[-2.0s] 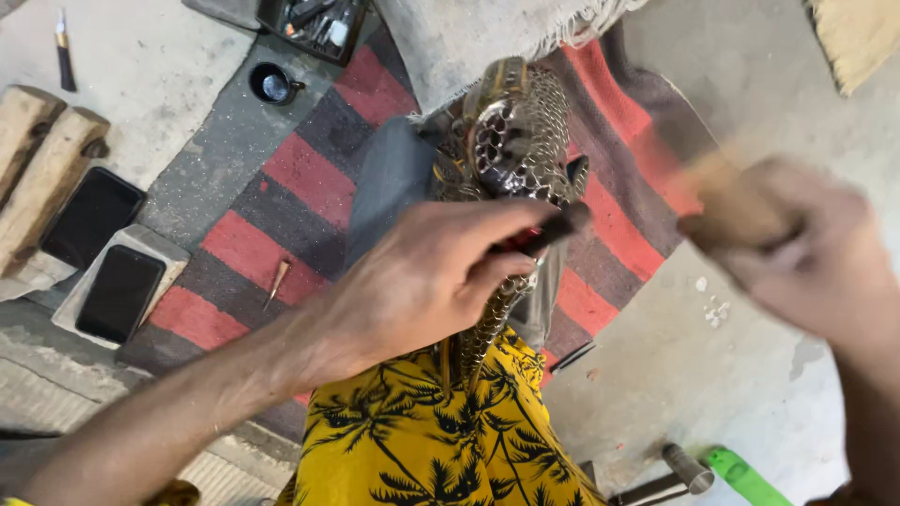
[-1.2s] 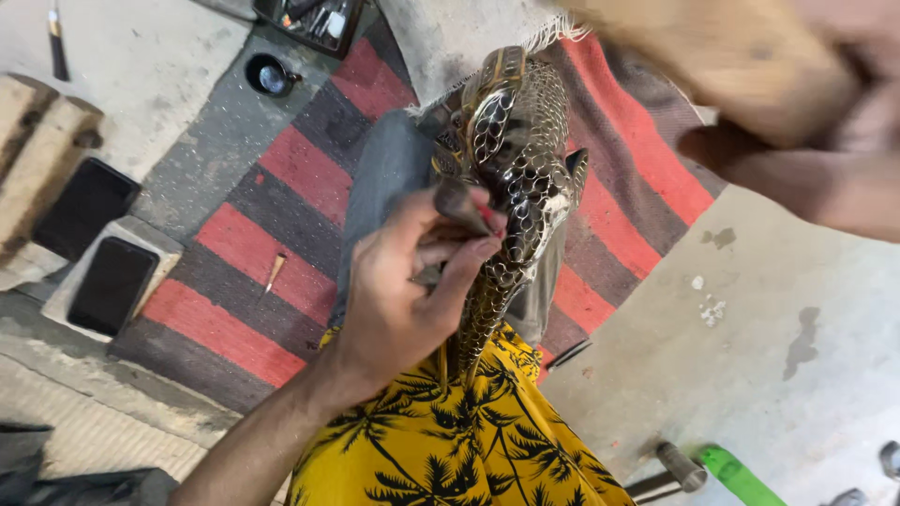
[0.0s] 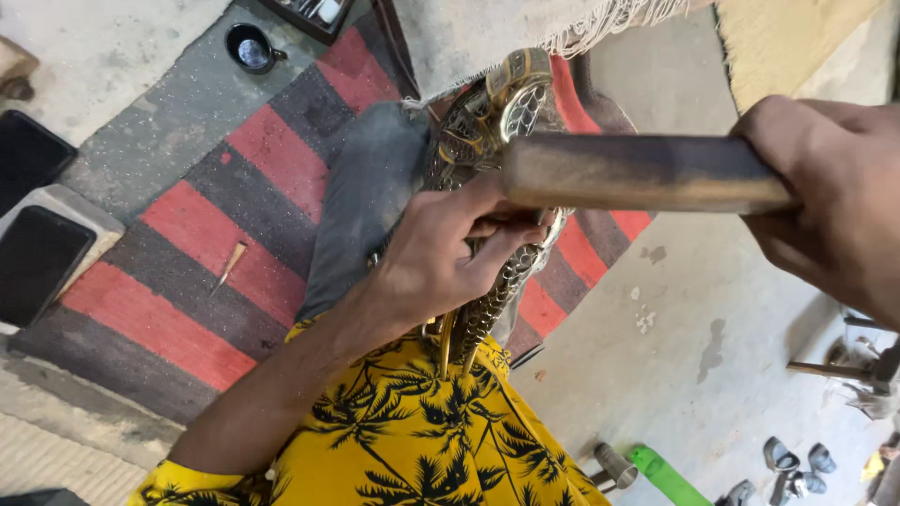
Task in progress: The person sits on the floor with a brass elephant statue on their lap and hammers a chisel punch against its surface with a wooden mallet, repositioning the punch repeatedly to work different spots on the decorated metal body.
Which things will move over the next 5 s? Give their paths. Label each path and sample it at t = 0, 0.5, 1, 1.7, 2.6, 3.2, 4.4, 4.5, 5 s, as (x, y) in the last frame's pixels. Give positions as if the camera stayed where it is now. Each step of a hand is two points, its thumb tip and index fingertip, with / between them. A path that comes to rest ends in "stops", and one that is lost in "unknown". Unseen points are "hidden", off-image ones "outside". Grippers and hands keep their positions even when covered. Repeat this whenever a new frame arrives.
metal chisel punch: (523, 215) (520, 236) (596, 234) (637, 280) (601, 348) (598, 352) (600, 270) (604, 258) (578, 211)
wooden mallet stick: (661, 173) (687, 217) (818, 244) (723, 300) (793, 449) (685, 421) (728, 324) (788, 306) (695, 231)
left hand: (527, 233)/(536, 188) (542, 248)/(551, 205) (558, 258)/(611, 218) (579, 279)/(647, 264) (556, 310)/(600, 347) (557, 304)/(590, 326) (561, 257)/(617, 250) (558, 262)/(608, 240) (553, 238)/(579, 189)
right hand: (754, 189)/(736, 172) (762, 253)/(743, 236) (717, 264)/(738, 271) (644, 321)/(650, 335) (780, 406)/(839, 433) (702, 354)/(739, 376) (709, 295)/(746, 296) (721, 285)/(749, 276) (687, 241)/(706, 224)

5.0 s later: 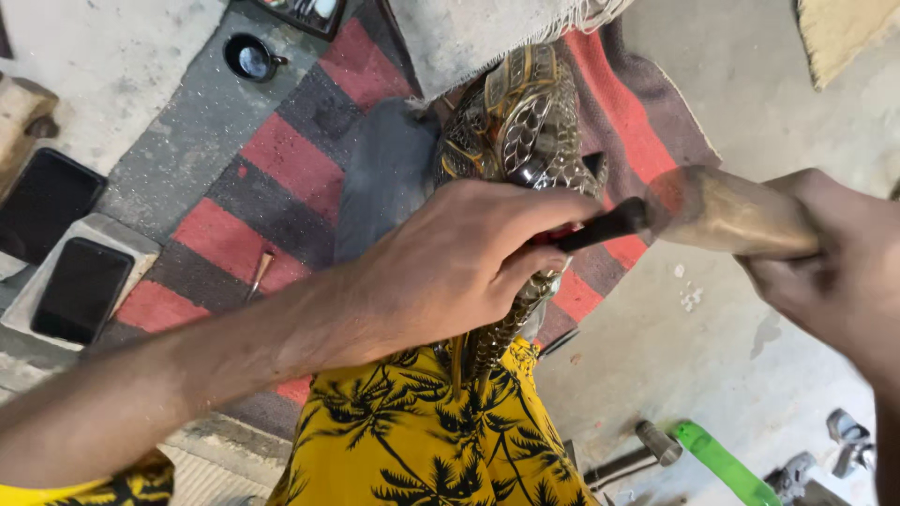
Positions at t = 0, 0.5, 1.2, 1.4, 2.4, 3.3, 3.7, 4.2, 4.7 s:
metal chisel punch: (598, 229) (542, 212) (532, 206) (541, 201) (639, 300) (681, 291) (666, 336) (650, 346) (622, 314)
wooden mallet stick: (745, 218) (690, 148) (854, 60) (887, 49) (841, 334) (869, 368) (897, 418) (767, 411) (770, 377)
left hand: (571, 258)/(598, 205) (533, 252)/(537, 198) (539, 245)/(535, 198) (543, 241)/(539, 197) (586, 294)/(667, 278) (615, 300)/(707, 278) (594, 303)/(667, 329) (590, 298)/(654, 338) (613, 278)/(688, 300)
right hand: (735, 230)/(759, 210) (724, 199)/(717, 167) (811, 162)/(815, 142) (821, 143)/(828, 129) (792, 318)/(834, 303) (736, 337)/(805, 331) (748, 339)/(793, 356) (709, 342)/(715, 355) (721, 332)/(729, 352)

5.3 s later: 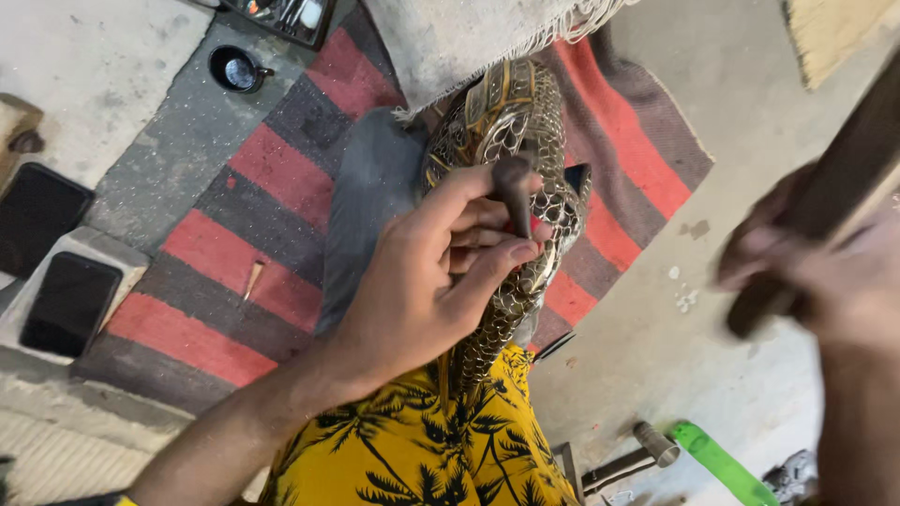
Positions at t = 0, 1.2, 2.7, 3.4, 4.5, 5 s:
metal chisel punch: (516, 198) (581, 235) (612, 365) (550, 222) (524, 230) (540, 239)
wooden mallet stick: (837, 190) (702, 205) (693, 375) (749, 121) (629, 173) (717, 158)
left hand: (522, 247)/(527, 185) (547, 274)/(577, 217) (589, 315)/(628, 346) (533, 266)/(549, 196) (506, 270)/(523, 206) (517, 273)/(544, 218)
right hand: (745, 239)/(767, 231) (720, 241)/(732, 228) (643, 320)/(653, 338) (713, 184)/(711, 200) (658, 225)/(663, 195) (654, 235)/(659, 207)

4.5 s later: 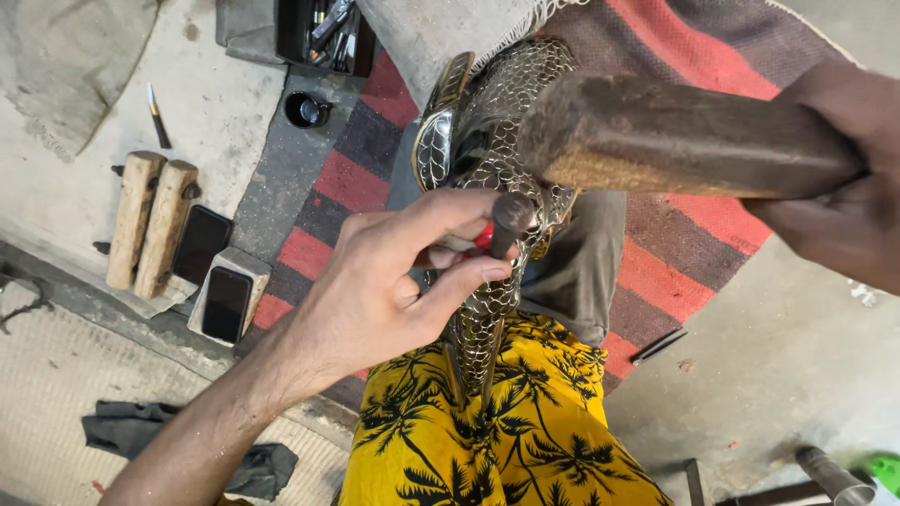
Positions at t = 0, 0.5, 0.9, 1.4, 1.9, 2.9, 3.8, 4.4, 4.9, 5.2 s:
metal chisel punch: (508, 226) (518, 235) (522, 231) (496, 224) (439, 234) (463, 249) (494, 253) (518, 258) (574, 259) (578, 265)
wooden mallet stick: (696, 138) (824, 97) (716, 183) (845, 38) (810, 8) (581, 105) (727, 38) (690, 144) (841, 170) (874, 217)
left hand: (495, 269)/(501, 202) (498, 272)/(518, 212) (499, 260)/(524, 203) (490, 262)/(495, 196) (479, 269)/(441, 209) (496, 274)/(459, 235) (510, 274)/(484, 234) (514, 283)/(504, 233) (532, 294)/(564, 243) (517, 289)/(581, 233)
right hand: (744, 197)/(747, 159) (737, 210)/(740, 175) (739, 218)/(769, 186) (736, 150)/(780, 110) (744, 105)/(781, 64) (735, 80)/(771, 40) (772, 93)/(812, 66) (769, 121)/(808, 107) (786, 197)/(820, 199) (790, 220)/(833, 212)

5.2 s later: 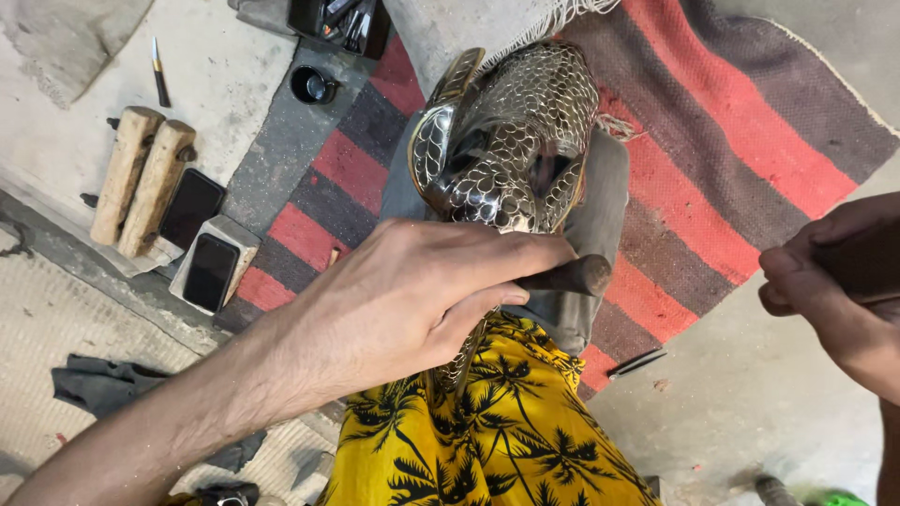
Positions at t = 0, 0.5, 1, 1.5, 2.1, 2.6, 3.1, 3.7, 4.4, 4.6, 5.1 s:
metal chisel punch: (562, 277) (587, 295) (538, 251) (522, 234) (500, 283) (532, 246) (568, 253) (486, 203) (585, 296) (589, 294) (554, 233)
wooden mallet stick: (861, 263) (697, 278) (821, 234) outside (739, 194) (792, 184) outside (719, 276) outside outside (898, 185)
left hand: (499, 294)/(569, 245) (514, 300)/(615, 288) (508, 274)/(545, 215) (509, 277)/(509, 207) (511, 288)/(511, 250) (513, 279)/(520, 233) (520, 278)/(587, 235) (478, 253)/(499, 194) (537, 314)/(606, 284) (540, 318)/(600, 289) (513, 277)/(556, 219)
right hand: (779, 256)/(822, 253) (697, 267)/(711, 282) (702, 270)/(714, 268) (820, 189)/(844, 162) (835, 197)/(842, 169) (856, 200)/(878, 186) (841, 226)/(866, 232) (637, 278)/(650, 268) (868, 268)/outside (856, 274)/(876, 293) outside

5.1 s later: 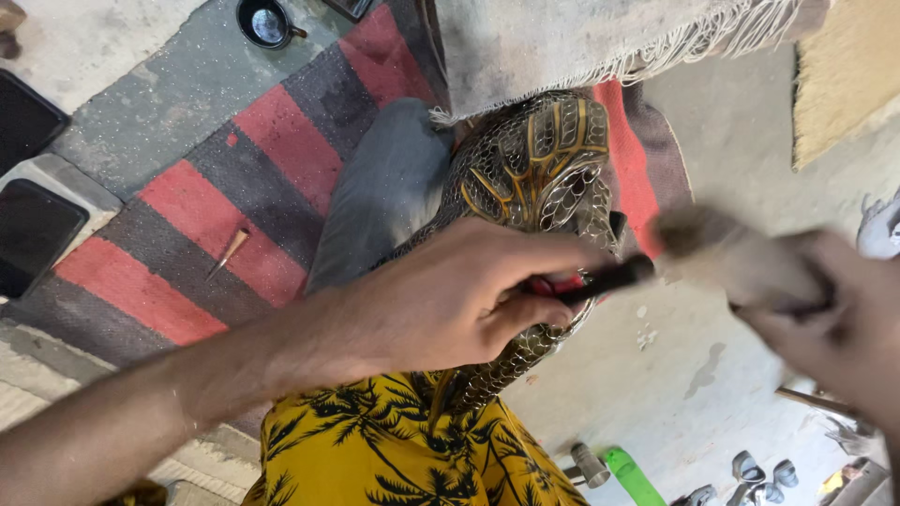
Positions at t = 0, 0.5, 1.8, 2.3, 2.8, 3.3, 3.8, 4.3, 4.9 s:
metal chisel punch: (605, 281) (508, 267) (585, 272) (640, 304) (622, 273) (547, 237) (505, 251) (482, 264) (485, 266)
wooden mallet stick: (745, 263) (737, 99) outside outside (800, 242) (698, 139) (606, 36) (582, 120) (476, 50)
left hand: (553, 313)/(608, 269) (511, 303)/(511, 252) (573, 310)/(598, 256) (581, 331)/(645, 289) (581, 310)/(622, 255) (549, 288)/(554, 226) (523, 295)/(506, 250) (516, 296)/(485, 256) (518, 300)/(492, 257)
right hand: (755, 298)/(776, 284) (754, 199)/(786, 164) (825, 256)/(825, 254) (882, 355)/(862, 312) (842, 267)/(851, 272) (786, 199)/(773, 150) (757, 162)/(727, 121) (702, 139)/(657, 61) (625, 167)/(575, 81)

